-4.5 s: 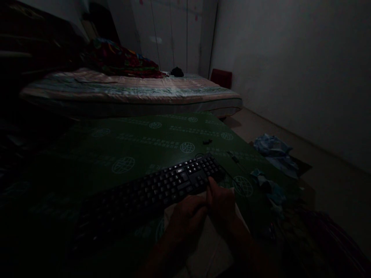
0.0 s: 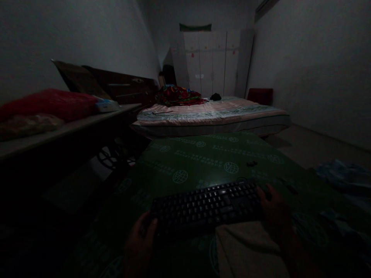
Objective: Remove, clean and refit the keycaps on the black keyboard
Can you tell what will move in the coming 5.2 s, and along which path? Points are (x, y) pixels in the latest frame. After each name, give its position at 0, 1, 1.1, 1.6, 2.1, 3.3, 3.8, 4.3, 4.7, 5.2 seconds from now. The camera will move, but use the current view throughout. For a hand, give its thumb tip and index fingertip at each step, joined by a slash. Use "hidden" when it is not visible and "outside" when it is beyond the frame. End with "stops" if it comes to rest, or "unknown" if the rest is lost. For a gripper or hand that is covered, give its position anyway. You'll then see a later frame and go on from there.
left hand: (154, 219)/(150, 214) (148, 221)/(143, 216) (148, 221)/(143, 215) stops

